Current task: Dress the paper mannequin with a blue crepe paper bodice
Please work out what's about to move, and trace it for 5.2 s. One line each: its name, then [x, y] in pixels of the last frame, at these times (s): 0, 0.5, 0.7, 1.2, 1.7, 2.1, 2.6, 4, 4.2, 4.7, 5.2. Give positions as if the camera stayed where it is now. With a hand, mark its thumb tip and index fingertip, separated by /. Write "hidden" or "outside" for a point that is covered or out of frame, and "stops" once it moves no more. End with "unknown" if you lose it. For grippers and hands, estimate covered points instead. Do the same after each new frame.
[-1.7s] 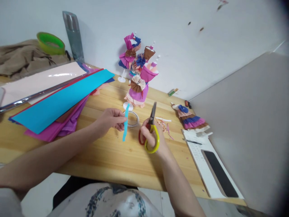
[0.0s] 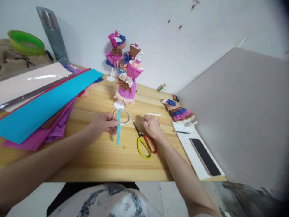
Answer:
scissors with red and yellow handles: [144, 141] [144, 141] [144, 141] [144, 141] [144, 141] [144, 141] [142, 140] [150, 149] [149, 148] [148, 140] [141, 153]
narrow blue crepe paper strip: [119, 127] [119, 128] [119, 128] [120, 130] [120, 129] [125, 122] [119, 129] [124, 138] [124, 138] [122, 134] [122, 133]
left hand: [123, 124]/[118, 125] [123, 124]/[118, 126] [123, 125]/[118, 127] [124, 128]/[119, 131] [122, 128]/[119, 129] [125, 127]/[124, 121] [124, 129]/[117, 132] [130, 141]/[121, 143] [129, 140]/[121, 143] [127, 135]/[122, 138] [128, 134]/[123, 138]
right hand: [145, 122]/[143, 125] [156, 116]/[157, 118] [158, 113]/[159, 119] [143, 116]/[140, 116] [120, 123]/[125, 124] [123, 121]/[127, 124] [146, 140]/[145, 131] [151, 152]/[143, 147] [145, 151]/[142, 147] [149, 141]/[148, 137] [143, 128]/[141, 125]

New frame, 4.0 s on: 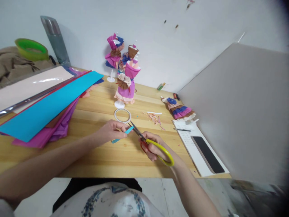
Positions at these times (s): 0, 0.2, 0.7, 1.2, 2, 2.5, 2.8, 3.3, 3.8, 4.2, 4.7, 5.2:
scissors with red and yellow handles: [148, 143] [147, 143] [148, 137] [141, 149] [141, 149] [141, 149] [141, 149] [141, 149] [141, 149] [140, 142] [141, 141] [139, 131]
narrow blue crepe paper strip: [123, 134] [123, 135] [122, 131] [122, 131] [119, 128] [122, 126] [123, 122] [127, 119] [118, 116] [112, 110] [114, 114] [113, 113]
left hand: [129, 137]/[121, 139] [129, 137]/[121, 139] [127, 132]/[122, 135] [127, 131]/[123, 135] [125, 128]/[123, 131] [123, 131]/[120, 133] [122, 126]/[124, 120] [128, 125]/[130, 130] [121, 118]/[118, 121] [116, 111]/[113, 114] stops
right hand: [149, 146]/[143, 143] [144, 146]/[142, 144] [150, 138]/[148, 135] [143, 127]/[142, 123] [155, 114]/[156, 112] [118, 127]/[123, 127] [122, 122]/[126, 124] [129, 119]/[129, 119] [129, 121]/[127, 121] [139, 143]/[135, 132] [143, 141]/[141, 135] [140, 127]/[135, 128]

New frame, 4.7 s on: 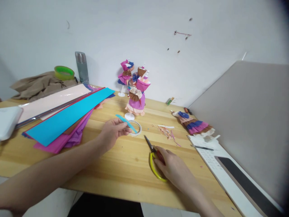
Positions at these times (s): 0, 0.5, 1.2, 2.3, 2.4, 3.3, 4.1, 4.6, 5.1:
scissors with red and yellow handles: [154, 156] [153, 140] [145, 142] [143, 148] stops
narrow blue crepe paper strip: [127, 123] [126, 122] [128, 124] [128, 124] [128, 125] [129, 125] [130, 126] [129, 126] [131, 129]
left hand: [130, 123]/[127, 125] [128, 121]/[126, 124] [133, 126]/[130, 128] [131, 126]/[131, 128] [131, 127]/[131, 127] [132, 127]/[131, 128] [133, 128]/[132, 128] [133, 128]/[131, 129] [134, 131]/[135, 131]
right hand: [157, 157]/[153, 150] [154, 136]/[148, 138] [143, 149]/[140, 142] [136, 155]/[137, 140] [136, 155]/[137, 140] [139, 151]/[139, 141] [139, 147]/[138, 140] [138, 148]/[138, 140] [137, 151]/[138, 142]

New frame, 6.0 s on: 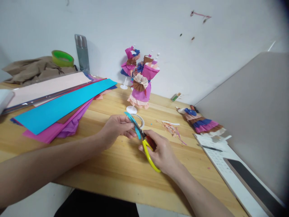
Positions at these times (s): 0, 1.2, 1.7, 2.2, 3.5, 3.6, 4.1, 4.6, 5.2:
scissors with red and yellow handles: [146, 143] [140, 149] [143, 152] stops
narrow blue crepe paper strip: [134, 124] [110, 94] [119, 102] [122, 106] [126, 112] [127, 113] [133, 121] [140, 121] [139, 125]
left hand: [137, 126]/[136, 127] [118, 97]/[112, 100] [122, 105]/[120, 106] [125, 110]/[124, 112] [128, 116]/[127, 118] [129, 117]/[128, 119] [130, 130]/[131, 132] [131, 127]/[132, 130] [140, 130]/[141, 125]
right hand: [137, 144]/[140, 139] [143, 151]/[136, 140] unknown

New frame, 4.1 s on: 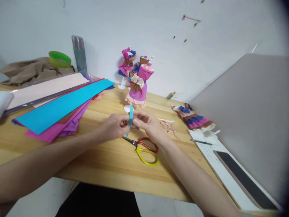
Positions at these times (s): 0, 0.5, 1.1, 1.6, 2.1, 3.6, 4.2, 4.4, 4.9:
scissors with red and yellow handles: [142, 148] [142, 148] [142, 148] [142, 148] [142, 148] [142, 148] [150, 120] [147, 126] [143, 131]
narrow blue crepe paper strip: [131, 119] [137, 119] [136, 123] [135, 119] [136, 116] [121, 107] [116, 100] [119, 103] [121, 104]
left hand: [128, 127]/[129, 129] [129, 125]/[130, 127] [137, 127]/[138, 122] [131, 116]/[132, 118] [139, 125]/[140, 123] [123, 106]/[119, 108] [117, 100]/[114, 102] [120, 103]/[116, 104] [124, 105]/[119, 106]
right hand: [131, 120]/[131, 117] [136, 118]/[138, 118] [137, 118]/[138, 117] [141, 116]/[144, 117] [140, 118]/[143, 118] [148, 150]/[136, 139] [151, 132]/[146, 120] [143, 136]/[140, 127] [134, 138]/[138, 130]

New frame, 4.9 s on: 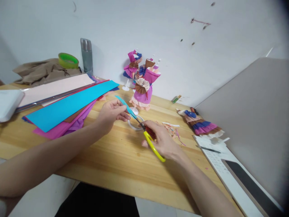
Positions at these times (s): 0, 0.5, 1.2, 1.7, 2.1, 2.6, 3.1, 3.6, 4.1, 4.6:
narrow blue crepe paper strip: [126, 106] [127, 107] [128, 107] [128, 108] [128, 108] [129, 109] [128, 109] [128, 108] [131, 111] [131, 111]
left hand: [129, 107]/[124, 108] [129, 108]/[125, 109] [130, 108]/[126, 109] [130, 109]/[126, 110] [131, 108]/[126, 110] [131, 109]/[126, 110] [132, 109]/[126, 110] [132, 108]/[126, 110] [135, 112]/[130, 114] [134, 112]/[129, 115]
right hand: [138, 141]/[142, 133] [136, 138]/[143, 136] [136, 138]/[142, 133] [136, 135]/[144, 135] [137, 133]/[144, 134] [137, 137]/[141, 131] [136, 135]/[141, 131] [137, 134]/[143, 132] [135, 136]/[141, 130] [136, 136]/[140, 130]

